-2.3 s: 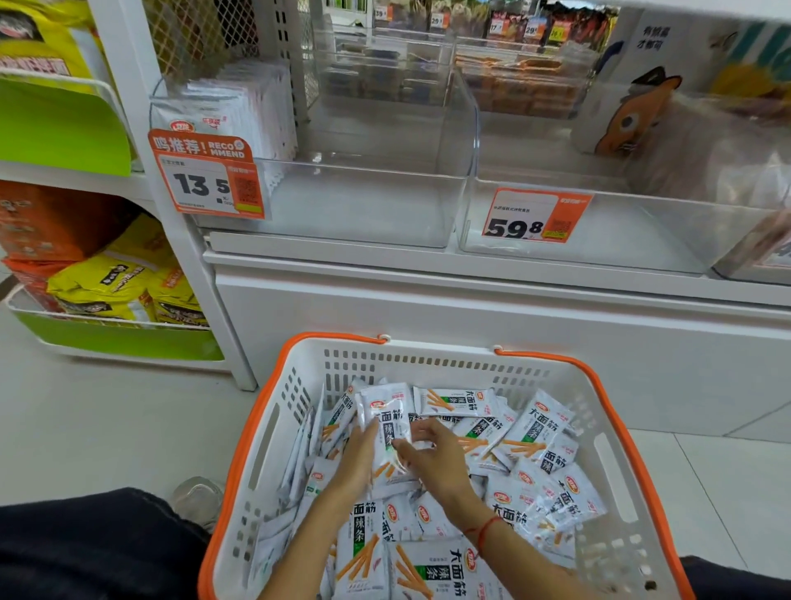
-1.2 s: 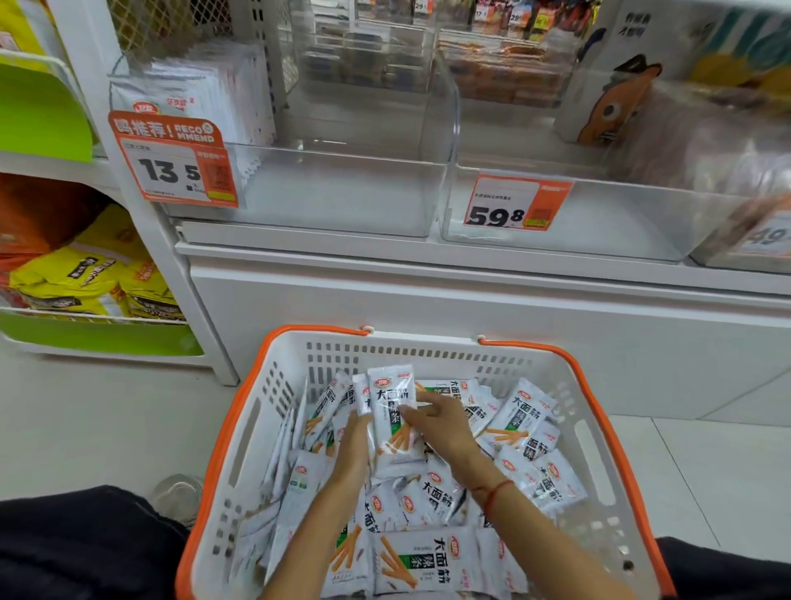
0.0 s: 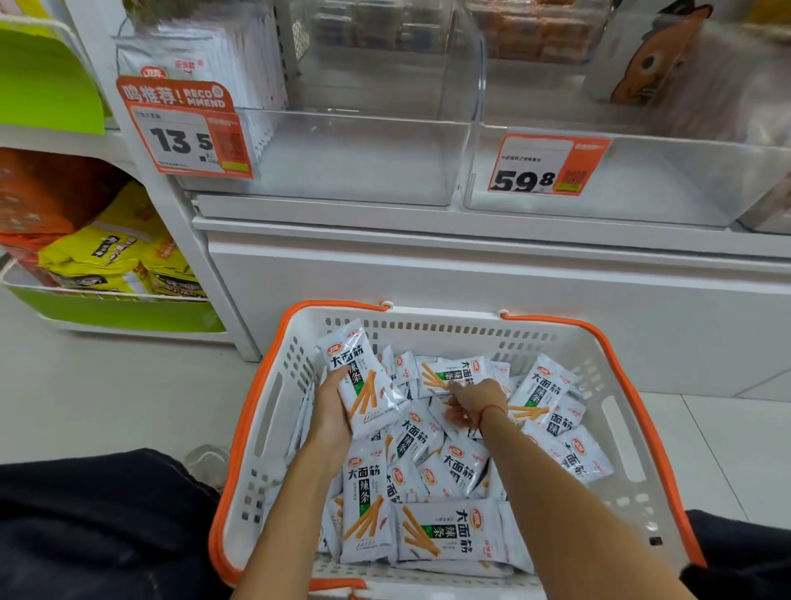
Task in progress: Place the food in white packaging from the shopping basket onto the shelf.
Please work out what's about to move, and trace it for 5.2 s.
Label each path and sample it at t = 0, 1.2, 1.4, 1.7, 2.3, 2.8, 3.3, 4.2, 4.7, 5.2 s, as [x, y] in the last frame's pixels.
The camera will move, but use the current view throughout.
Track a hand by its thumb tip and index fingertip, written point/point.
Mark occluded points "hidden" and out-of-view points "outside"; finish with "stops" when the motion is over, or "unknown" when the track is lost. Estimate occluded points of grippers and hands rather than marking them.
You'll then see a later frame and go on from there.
stack of white snack packets: [360, 377] [394, 393] [374, 385] [371, 387] [365, 386] [398, 386] [385, 347] outside [312, 45] [316, 67]
white snack packet: [452, 375] [394, 393] hidden hidden hidden hidden hidden hidden hidden hidden
white snack packet: [538, 393] [538, 393] [538, 393] [508, 386] [498, 382] [395, 378] hidden hidden hidden hidden
left hand: [352, 368]/[369, 362] [389, 380]/[404, 379] [371, 375]/[386, 371] [367, 378]/[381, 373] [358, 377]/[373, 372] [377, 388]/[405, 383] [376, 345]/[403, 333] outside [304, 27]/[307, 24] [309, 58]/[318, 79]
right hand: [447, 381]/[450, 403] [424, 367]/[420, 362] [468, 402]/[470, 381] [447, 415]/[484, 393] [445, 435]/[467, 403] [403, 390]/[404, 381] [388, 360]/[424, 298] outside [313, 72]/[330, 37] [314, 82]/[329, 76]

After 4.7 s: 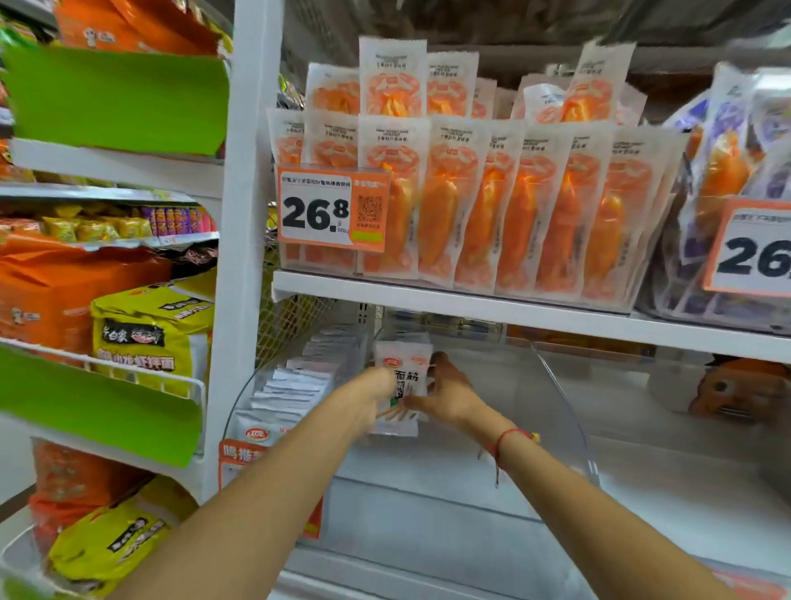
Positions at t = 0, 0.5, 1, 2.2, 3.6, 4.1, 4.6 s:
stack of white snack packets: [402, 384] [396, 378] [388, 378] [382, 383] [385, 403] stops
left hand: [400, 384]/[407, 397] [393, 380]/[397, 392] [367, 399]/[394, 384] [375, 399]/[383, 381] outside outside outside
right hand: [398, 402]/[416, 370] [393, 393]/[406, 384] [387, 395]/[412, 370] [425, 431]/[410, 412] outside outside outside

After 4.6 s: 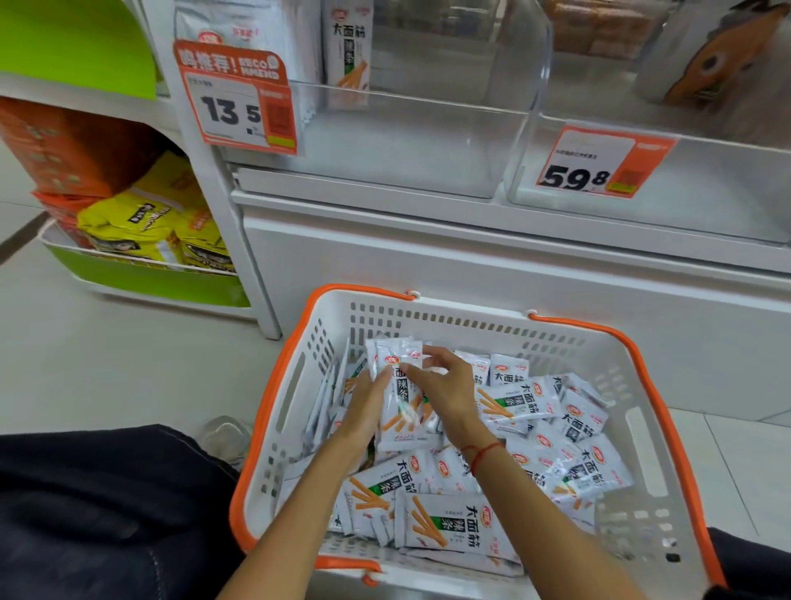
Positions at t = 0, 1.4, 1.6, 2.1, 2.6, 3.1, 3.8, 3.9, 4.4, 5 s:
stack of white snack packets: [398, 393] [405, 384] [392, 384] [358, 367] [419, 400] [430, 419] [386, 375] [384, 376] [419, 400] [418, 370]
white snack packet: [388, 484] [388, 484] [388, 484] [388, 464] [447, 401] [432, 417] hidden hidden hidden hidden
white snack packet: hidden hidden hidden hidden hidden hidden [437, 467] [450, 431] [448, 406] [418, 370]
left hand: [395, 361]/[389, 357] [398, 374]/[407, 373] [391, 370]/[383, 358] [350, 356]/[363, 351] [420, 396]/[429, 394] [425, 409]/[437, 416] [381, 371]/[391, 369] [380, 371]/[387, 364] [420, 379]/[428, 395] [416, 357]/[426, 360]
right hand: [404, 362]/[416, 352] [411, 390]/[426, 375] [405, 384]/[411, 381] [408, 464]/[405, 446] [448, 385]/[453, 362] [426, 388]/[436, 353] [458, 462]/[471, 454] [469, 440]/[475, 439] [446, 373]/[459, 366] [428, 371]/[421, 369]

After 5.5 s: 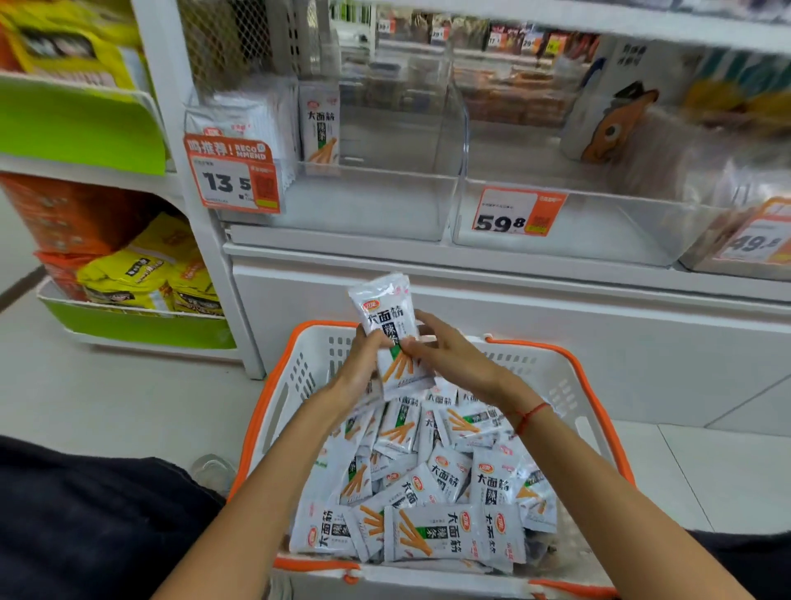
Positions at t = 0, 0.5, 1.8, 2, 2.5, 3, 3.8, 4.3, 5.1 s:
stack of white snack packets: [391, 334] [366, 219] [326, 145] [324, 143] [313, 139] [311, 143] [307, 141] stops
left hand: [392, 339]/[399, 337] [374, 244]/[361, 203] [326, 132]/[322, 131] [316, 132]/[316, 133] [299, 137]/[320, 138] [292, 135]/[313, 134] [329, 108]/[341, 107] [376, 348]/[384, 339] [331, 473]/[330, 456]
right hand: [401, 337]/[398, 310] [381, 241]/[388, 179] [326, 154]/[332, 139] [326, 152]/[335, 136] [313, 164]/[332, 123] [313, 155]/[322, 130] [375, 134]/[376, 138] [425, 369]/[419, 370] [414, 463]/[416, 455]

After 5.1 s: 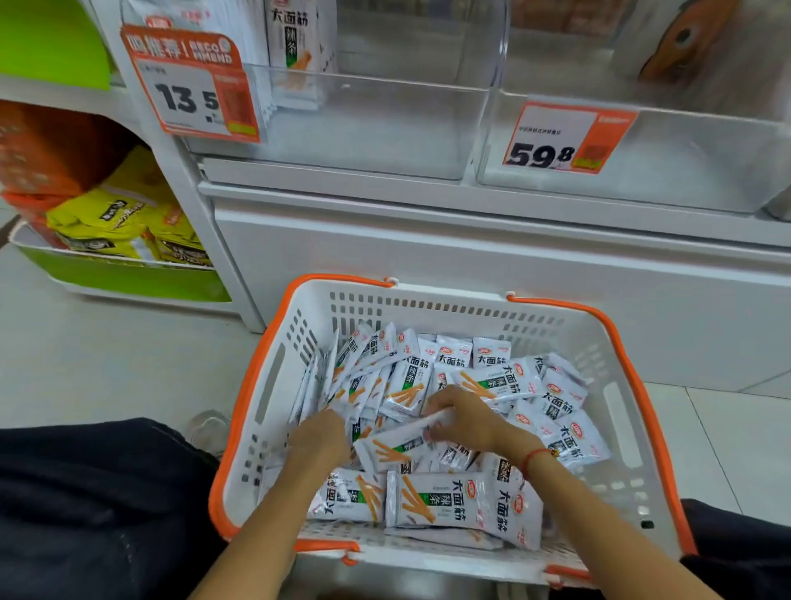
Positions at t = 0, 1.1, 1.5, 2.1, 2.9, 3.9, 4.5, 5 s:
stack of white snack packets: hidden [416, 405] [367, 371] [376, 339] [421, 384] [377, 366] [400, 374] [383, 296]
white snack packet: [403, 444] [423, 398] hidden hidden hidden hidden hidden hidden
white snack packet: hidden hidden hidden [447, 412] [428, 376] hidden hidden hidden
white snack packet: hidden hidden hidden hidden hidden [432, 416] [409, 368] hidden
left hand: [333, 438]/[333, 419] [415, 386]/[431, 383] [365, 364]/[374, 367] [369, 342]/[361, 326] [426, 376]/[406, 364] [372, 359]/[365, 358] [391, 348]/[391, 356] [374, 297]/[402, 297]
right hand: [422, 432]/[424, 424] [425, 365]/[440, 369] [430, 476]/[430, 455] [469, 413]/[448, 398] [431, 356]/[447, 334] [434, 414]/[460, 393] [410, 354]/[422, 343] [386, 311]/[392, 274]

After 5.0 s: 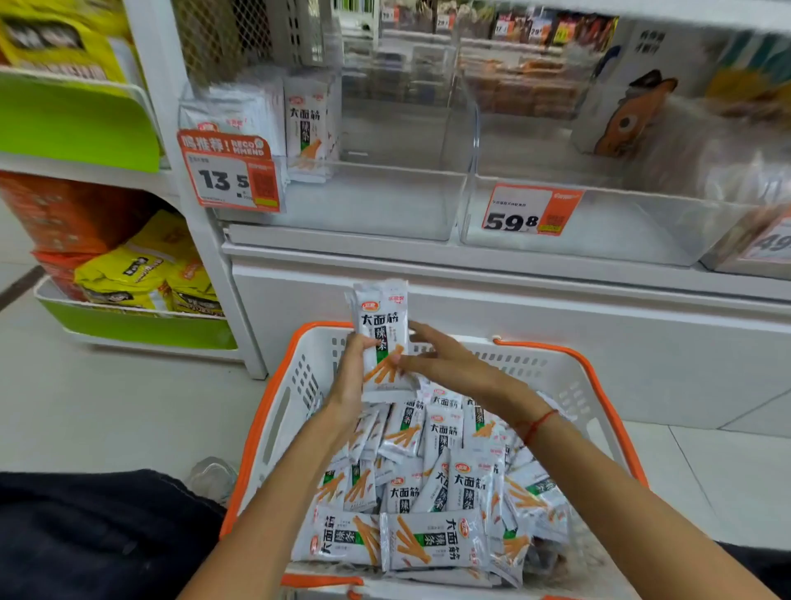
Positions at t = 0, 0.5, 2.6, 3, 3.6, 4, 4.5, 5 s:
stack of white snack packets: [383, 340] [348, 154] [310, 150] [310, 151] [308, 145] [299, 141] stops
left hand: [376, 341]/[400, 340] [355, 186]/[349, 146] [289, 138]/[300, 134] unknown
right hand: [387, 353]/[391, 321] [364, 178]/[368, 113] [331, 172]/[324, 152] [329, 172]/[300, 177] [355, 163]/[333, 159] [386, 182]/[384, 184] [452, 426]/[444, 414] [475, 479]/[489, 448]

